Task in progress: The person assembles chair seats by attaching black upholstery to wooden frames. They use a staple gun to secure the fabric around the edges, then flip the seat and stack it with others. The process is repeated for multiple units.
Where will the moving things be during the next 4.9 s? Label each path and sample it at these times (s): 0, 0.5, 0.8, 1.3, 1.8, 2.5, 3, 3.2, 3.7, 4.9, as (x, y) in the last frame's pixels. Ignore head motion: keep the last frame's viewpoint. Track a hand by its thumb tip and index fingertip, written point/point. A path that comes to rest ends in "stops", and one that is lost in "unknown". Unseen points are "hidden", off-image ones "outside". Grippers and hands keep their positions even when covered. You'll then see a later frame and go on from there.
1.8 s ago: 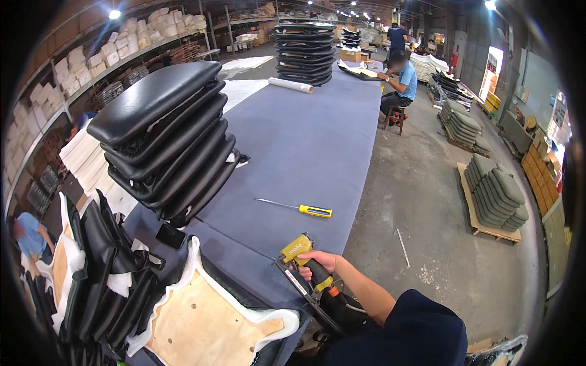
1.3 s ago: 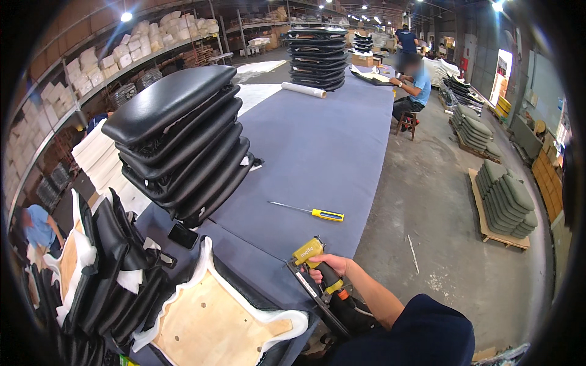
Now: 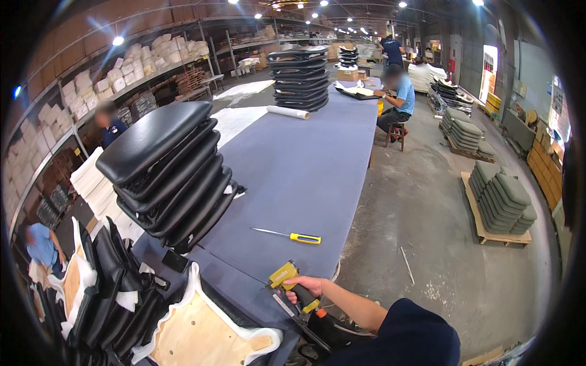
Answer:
yellow and black pneumatic staple gun: (293, 287) (296, 270) (293, 269) (293, 290) (287, 285) (291, 299) (288, 284) (287, 287) (275, 290) (290, 333)
wooden chair seat with white foam and black upholstery: (200, 335) (200, 335) (200, 335) (200, 335) (200, 335) (200, 335) (200, 335) (200, 335) (202, 357) (216, 352)
silver strip of staples: hidden (246, 348) (294, 331) (285, 328) hidden hidden hidden hidden hidden hidden
left hand: outside (250, 363)/(238, 359) (290, 340)/(276, 335) (287, 339)/(275, 336) (304, 359)/(286, 349) (299, 341)/(282, 328) (296, 336)/(274, 339) (285, 329)/(256, 332) (276, 340)/(267, 344) (257, 335)/(260, 340)
right hand: (282, 283)/(277, 294) (304, 253)/(297, 269) (314, 253)/(310, 271) (300, 274)/(297, 293) (299, 260)/(295, 281) (294, 274)/(285, 282) (282, 291)/(284, 276) (284, 295)/(290, 278) (279, 301)/(288, 291) (300, 342)/(287, 326)

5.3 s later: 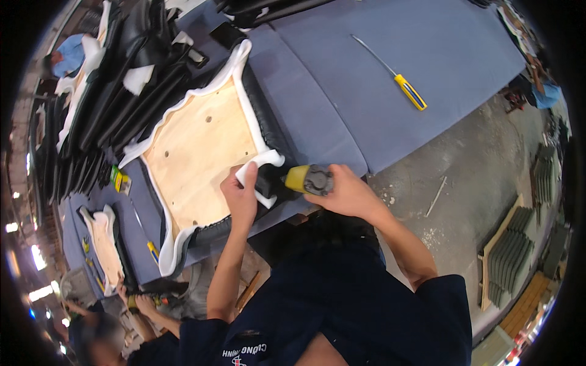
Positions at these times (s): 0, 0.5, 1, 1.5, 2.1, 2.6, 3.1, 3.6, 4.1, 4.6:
yellow and black pneumatic staple gun: (308, 180) (349, 185) (348, 191) (346, 190) (298, 195) (285, 199) (290, 206) (300, 204) (344, 113) (344, 113)
wooden chair seat with white foam and black upholstery: (203, 156) (204, 154) (201, 150) (202, 167) (195, 182) (196, 183) (198, 178) (195, 178) (193, 178) (195, 172)
long yellow-handled screwdriver: (396, 76) (396, 76) (396, 76) (396, 76) (396, 76) (396, 76) (396, 76) (396, 76) (396, 76) (381, 138)
left hand: (249, 169)/(249, 170) (199, 219)/(186, 203) (282, 178)/(255, 168) (276, 209)/(252, 213) (264, 209)/(257, 221) (261, 208)/(255, 219) (256, 203)/(249, 215) (253, 203)/(244, 209) (255, 207)/(242, 197) (257, 184)/(243, 167)
right hand: (313, 196)/(329, 179) (353, 196)/(355, 179) (357, 199)/(355, 180) (353, 199)/(354, 178) (306, 205)/(307, 183) (292, 210)/(290, 190) (293, 220)/(300, 198) (300, 216)/(309, 189) (373, 91)/(377, 72) (393, 149)/(388, 141)

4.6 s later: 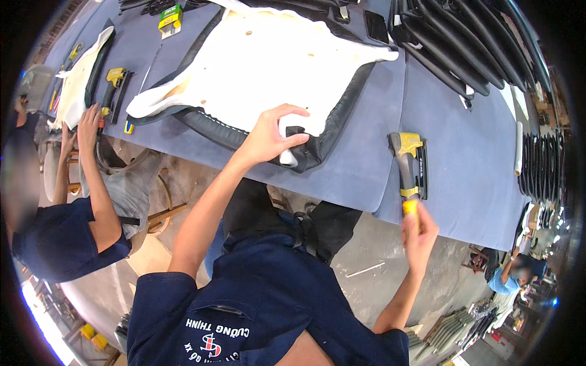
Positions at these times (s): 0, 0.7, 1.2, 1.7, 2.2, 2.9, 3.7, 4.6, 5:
wooden chair seat with white foam and black upholstery: (267, 78) (275, 75) (262, 73) (269, 68) (272, 78) (265, 75) (278, 66) (259, 62) (259, 62)
long yellow-handled screwdriver: (408, 197) (379, 206) (361, 164) (349, 210) (339, 220) (359, 202) (338, 180) (316, 155) (364, 173)
left hand: (307, 140)/(310, 117) (281, 67)/(281, 52) (219, 46)/(197, 42) (221, 42)/(197, 41) (214, 45)/(194, 45) (202, 45)/(187, 45) (223, 44)/(206, 40) (303, 144)/(312, 111) (306, 149)/(315, 115)
right hand: (412, 211)/(411, 203) (397, 221)/(398, 202) (405, 191)/(402, 172) (351, 225)/(351, 219) (345, 235)/(347, 230) (370, 221)/(375, 211) (352, 223)/(351, 226) (333, 210)/(326, 221) (353, 208)/(338, 221)

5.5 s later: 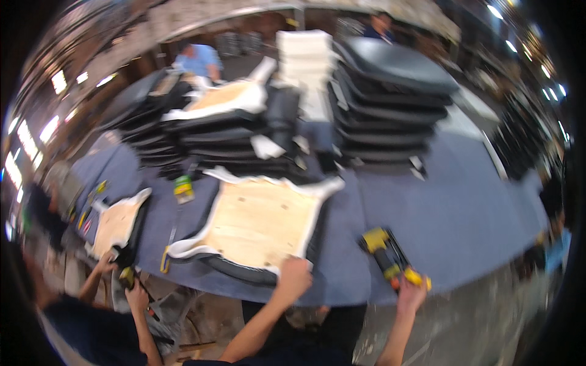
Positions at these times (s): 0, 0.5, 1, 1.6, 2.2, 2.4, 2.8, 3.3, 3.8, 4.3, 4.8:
yellow and black pneumatic staple gun: (383, 253) (383, 253) (376, 247) (372, 235) (368, 231) (370, 234) (373, 237) (379, 247) (383, 292) (349, 314) (340, 312)
wooden chair seat with white foam and black upholstery: (258, 224) (264, 224) (262, 222) (263, 224) (261, 223) (260, 221) (261, 223) (258, 224) (268, 229) (284, 236) (283, 236)
long yellow-handled screwdriver: (408, 270) (421, 237) stops
left hand: (310, 274)/(305, 270) (312, 281)/(300, 272) (312, 274)/(300, 264) (308, 280)/(295, 281) (308, 278)/(296, 278) (309, 277)/(298, 275) (308, 278)/(299, 277) (311, 272)/(303, 271) (314, 278)/(300, 278) (311, 292)/(302, 292) (309, 292)/(301, 294)
right hand: (427, 276)/(419, 270) (419, 248)/(424, 243) (387, 251)/(391, 241) (379, 261)/(391, 247) (379, 260)/(392, 245) (380, 262)/(392, 247) (379, 261)/(393, 247) (382, 258)/(394, 245) (375, 297)/(380, 291) (339, 327)/(348, 310) (335, 323)/(337, 306)

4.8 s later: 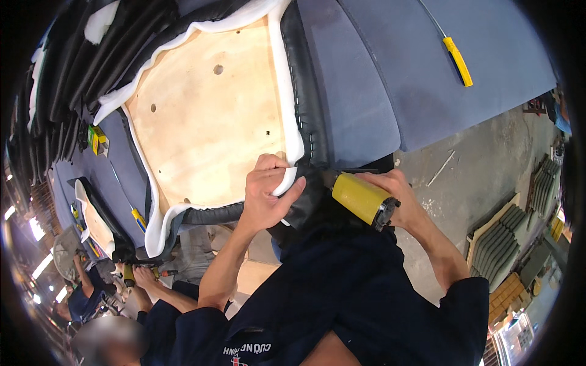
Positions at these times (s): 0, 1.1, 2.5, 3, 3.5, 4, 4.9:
yellow and black pneumatic staple gun: (363, 200) (363, 206) (384, 196) (383, 205) (368, 203) (363, 193) (369, 199)
wooden chair seat with white foam and black upholstery: (209, 117) (203, 119) (210, 133) (211, 116) (203, 120) (207, 120) (204, 127)
left hand: (302, 180)/(291, 191) (306, 166)/(288, 160) (322, 203)/(295, 175) (308, 164)/(297, 163) (314, 156)/(308, 122) (306, 154)/(287, 156) (314, 167)/(290, 153)
right hand: (361, 211)/(354, 180) (360, 220)/(358, 192) (376, 207)/(387, 186) (377, 215)/(382, 192) (362, 214)/(366, 187) (349, 205)/(356, 184) (357, 210)/(368, 191)

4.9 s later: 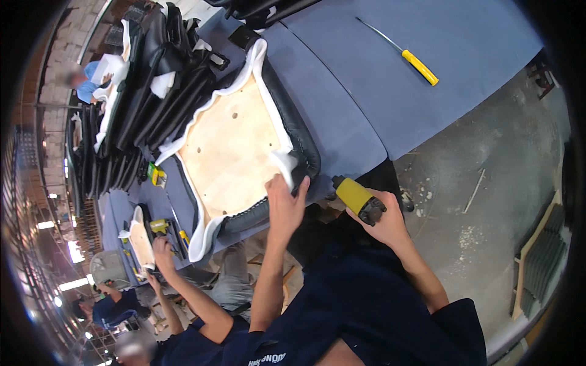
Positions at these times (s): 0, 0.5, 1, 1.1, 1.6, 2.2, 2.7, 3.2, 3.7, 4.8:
yellow and black pneumatic staple gun: (359, 200) (355, 196) (351, 187) (352, 187) (355, 185) (350, 186) (339, 178) (359, 182) (340, 174) (327, 167)
left hand: (309, 178)/(292, 170) (305, 165)/(295, 150) (306, 164)/(296, 166) (307, 165)/(299, 166) (302, 172)/(284, 162) (304, 168)/(298, 161) (300, 166)/(295, 164) (296, 170)/(282, 169) (299, 165)/(286, 170) (287, 161)/(281, 163)
right hand: (349, 210)/(358, 194) (346, 205)/(352, 192) (338, 199)/(346, 185) (341, 199)/(351, 185) (341, 194)/(354, 188) (335, 195)/(346, 189) (328, 194)/(345, 174) (344, 197)/(354, 187) (329, 189)/(345, 176) (318, 184)/(324, 175)

